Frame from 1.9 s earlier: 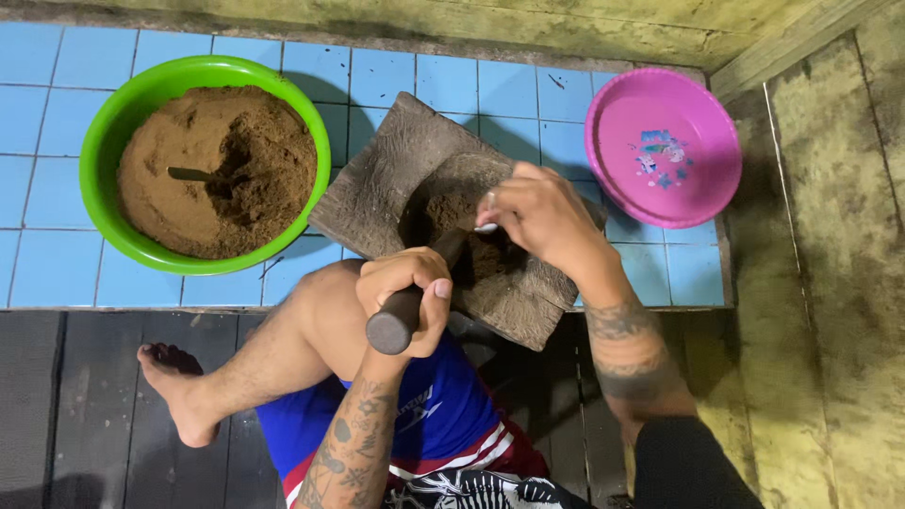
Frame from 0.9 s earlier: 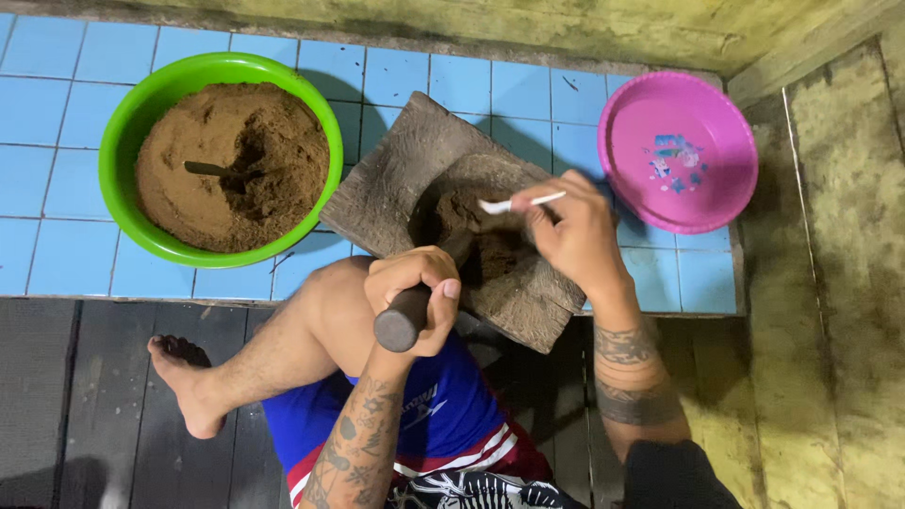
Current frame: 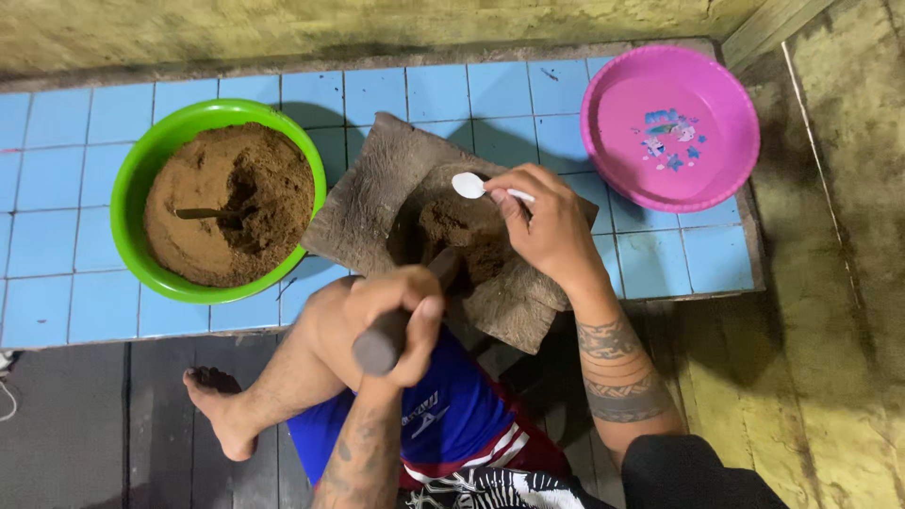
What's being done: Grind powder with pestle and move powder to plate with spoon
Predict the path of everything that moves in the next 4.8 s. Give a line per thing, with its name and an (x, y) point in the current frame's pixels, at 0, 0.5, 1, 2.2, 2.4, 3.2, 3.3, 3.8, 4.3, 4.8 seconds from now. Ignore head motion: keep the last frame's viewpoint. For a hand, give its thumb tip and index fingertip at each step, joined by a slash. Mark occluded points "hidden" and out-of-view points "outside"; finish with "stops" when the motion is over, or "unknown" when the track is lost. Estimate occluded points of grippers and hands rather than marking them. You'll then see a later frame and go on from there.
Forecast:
dark wooden pestle: (416, 298) (414, 307) (413, 310) (409, 315) (377, 355) (413, 292) (418, 296) (434, 308) (424, 321) (436, 317)
white plastic spoon: (492, 189) (484, 210) (439, 232) (489, 215) (489, 211) (495, 196) (493, 197) (493, 200) (483, 214) (486, 207)
left hand: (441, 293)/(431, 328) (432, 297)/(426, 334) (433, 298)/(429, 335) (414, 297)/(422, 331) (385, 375)/(377, 400) (446, 292)/(432, 330) (459, 303)/(439, 345) (478, 325)/(444, 356) (462, 344)/(439, 381) (470, 338)/(454, 375)
right hand: (498, 191)/(483, 189) (480, 208)/(476, 210) (425, 233)/(429, 234) (493, 211)/(482, 218) (499, 210)/(485, 212) (491, 186)/(493, 191) (490, 190)/(489, 193) (489, 196)/(487, 195) (483, 212)/(475, 216) (489, 212)/(470, 206)

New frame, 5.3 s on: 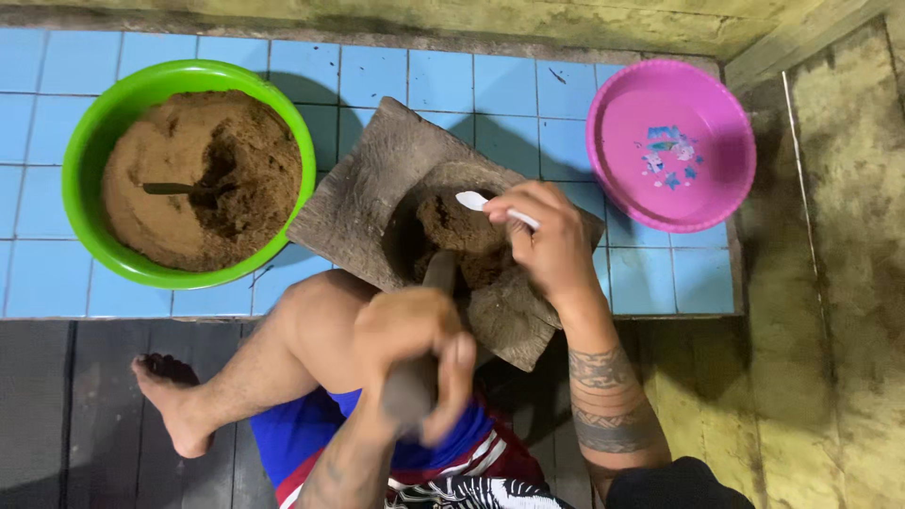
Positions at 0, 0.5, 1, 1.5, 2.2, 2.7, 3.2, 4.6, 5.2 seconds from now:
dark wooden pestle: (428, 318) (428, 304) (415, 327) (409, 329) (403, 293) (397, 297) (399, 304) (422, 319) (413, 296)
white plastic spoon: (496, 209) (506, 201) (497, 230) (506, 204) (477, 218) (481, 222) (484, 220) (486, 222) (471, 212)
left hand: (470, 339)/(441, 373) (468, 310)/(448, 345) (457, 339)/(435, 385) (454, 355)/(420, 387) (430, 287)/(410, 322) (414, 286)/(410, 324) (422, 301)/(411, 343) (464, 330)/(442, 367) (429, 284)/(416, 328)
right hand: (517, 221)/(487, 213) (505, 196)/(503, 196) (471, 223)/(495, 229) (511, 201)/(502, 210) (495, 234)/(464, 213) (498, 229)/(474, 230) (477, 225)/(479, 227) (510, 233)/(485, 232) (476, 211)/(469, 222)

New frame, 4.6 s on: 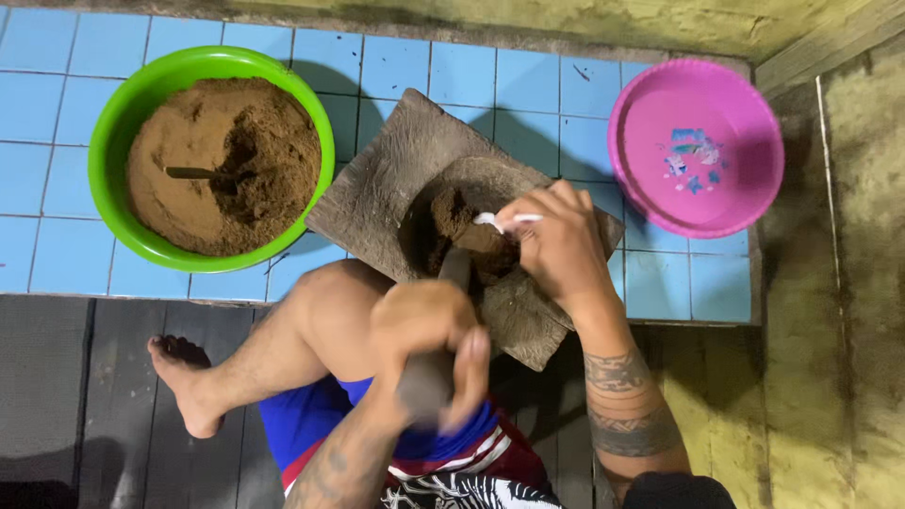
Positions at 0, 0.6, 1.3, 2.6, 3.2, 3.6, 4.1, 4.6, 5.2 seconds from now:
dark wooden pestle: (443, 317) (433, 293) (438, 356) (432, 309) (447, 346) (434, 300) (438, 317) (436, 312) (443, 330)
white plastic spoon: (506, 219) (491, 209) (511, 204) (491, 217) (499, 220) (496, 221) (500, 218) (517, 213) (500, 219)
left hand: (485, 330)/(460, 366) (449, 281)/(434, 324) (469, 404)/(438, 428) (471, 334)/(456, 368) (484, 390)/(465, 427) (447, 313)/(424, 340) (468, 328)/(442, 363) (463, 322)/(450, 363) (478, 355)/(461, 397)
right hand: (530, 232)/(504, 229) (496, 207)/(489, 218) (525, 202)/(509, 205) (493, 212)/(494, 220) (490, 224)/(495, 227) (504, 229)/(488, 229) (511, 223)/(493, 228) (512, 201)/(516, 223) (492, 222)/(497, 226)

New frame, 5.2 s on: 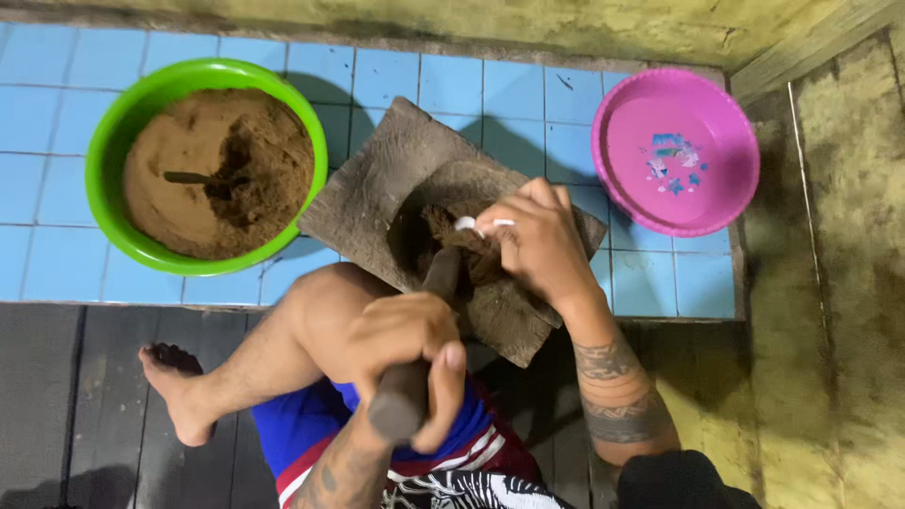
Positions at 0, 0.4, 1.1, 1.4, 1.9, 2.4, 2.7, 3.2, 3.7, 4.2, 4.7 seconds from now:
dark wooden pestle: (427, 321) (411, 293) (420, 332) (416, 309) (423, 318) (420, 322) (413, 295) (423, 287) (427, 300) (422, 303) (425, 313)
white plastic spoon: (484, 223) (483, 226) (489, 215) (481, 231) (481, 232) (485, 223) (487, 213) (513, 221) (497, 214) stops
left hand: (459, 341)/(446, 386) (440, 307)/(428, 342) (453, 363)/(427, 395) (442, 318)/(423, 355) (447, 330)/(437, 370) (447, 337)/(430, 381) (429, 295)/(421, 331) (443, 286)/(427, 316) (449, 304)/(436, 336) (446, 304)/(430, 348) (455, 320)/(440, 359)
right hand: (476, 226)/(481, 231) (488, 225)/(485, 239) (502, 216)/(479, 216) (477, 236)/(476, 243) (479, 233)/(481, 245) (486, 223)/(480, 235) (497, 211)/(482, 224) (491, 226)/(498, 228) (483, 210)/(486, 218) (502, 221)/(497, 217) (498, 216)/(492, 220)

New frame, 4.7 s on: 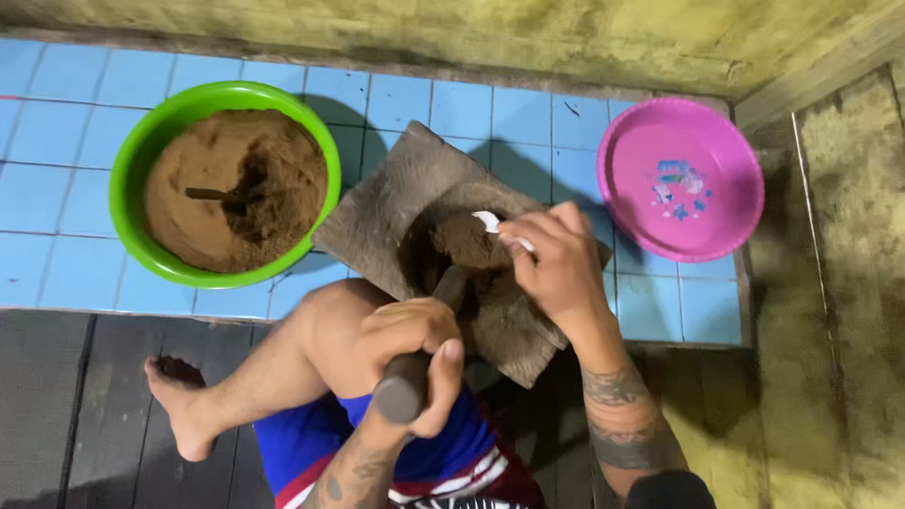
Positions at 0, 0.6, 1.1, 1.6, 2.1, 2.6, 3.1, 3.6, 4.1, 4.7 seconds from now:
dark wooden pestle: (430, 327) (428, 355) (433, 344) (425, 340) (434, 339) (436, 305) (407, 310) (405, 312) (406, 311) (412, 310)
white plastic spoon: (503, 230) (491, 250) (496, 245) (500, 242) (505, 231) (522, 226) (509, 249) (489, 246) (500, 240) (543, 243)
left hand: (459, 335)/(443, 372) (456, 400)/(433, 425) (466, 375)/(436, 408) (451, 374)/(430, 391) (467, 365)/(455, 409) (457, 305)/(446, 343) (421, 301)/(411, 337) (426, 299)/(413, 339) (431, 305)/(418, 341) (432, 306)/(419, 342)
right hand: (505, 234)/(498, 237) (491, 254)/(487, 263) (517, 251)/(496, 255) (506, 242)/(495, 247) (507, 231)/(499, 234) (526, 221)/(523, 226) (512, 254)/(506, 249) (489, 246)/(482, 239) (502, 241)/(489, 236) (560, 245)/(547, 234)

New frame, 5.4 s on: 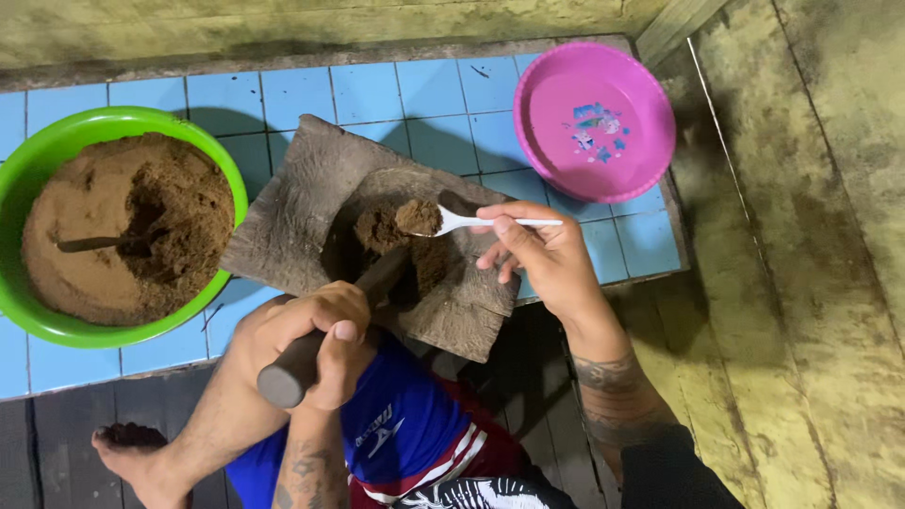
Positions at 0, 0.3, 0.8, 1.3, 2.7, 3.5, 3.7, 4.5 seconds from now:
white plastic spoon: (478, 222) (578, 165) (617, 149) (595, 176) (602, 167) (410, 214) (405, 215) (487, 212)
pink plastic plate: (594, 122) (594, 122) (594, 122) (595, 146) (587, 180) stops
left hand: (345, 336)/(345, 350) (345, 338)/(337, 352) (351, 331)/(333, 357) (349, 335)/(334, 357) (356, 315)/(350, 350) stops
right hand: (497, 222)/(480, 218) (600, 170)/(587, 156) (626, 155)/(622, 143) (599, 184)/(597, 170) (641, 169)/(619, 163) (405, 213)/(396, 213) (402, 214)/(394, 211) (499, 206)/(488, 199)

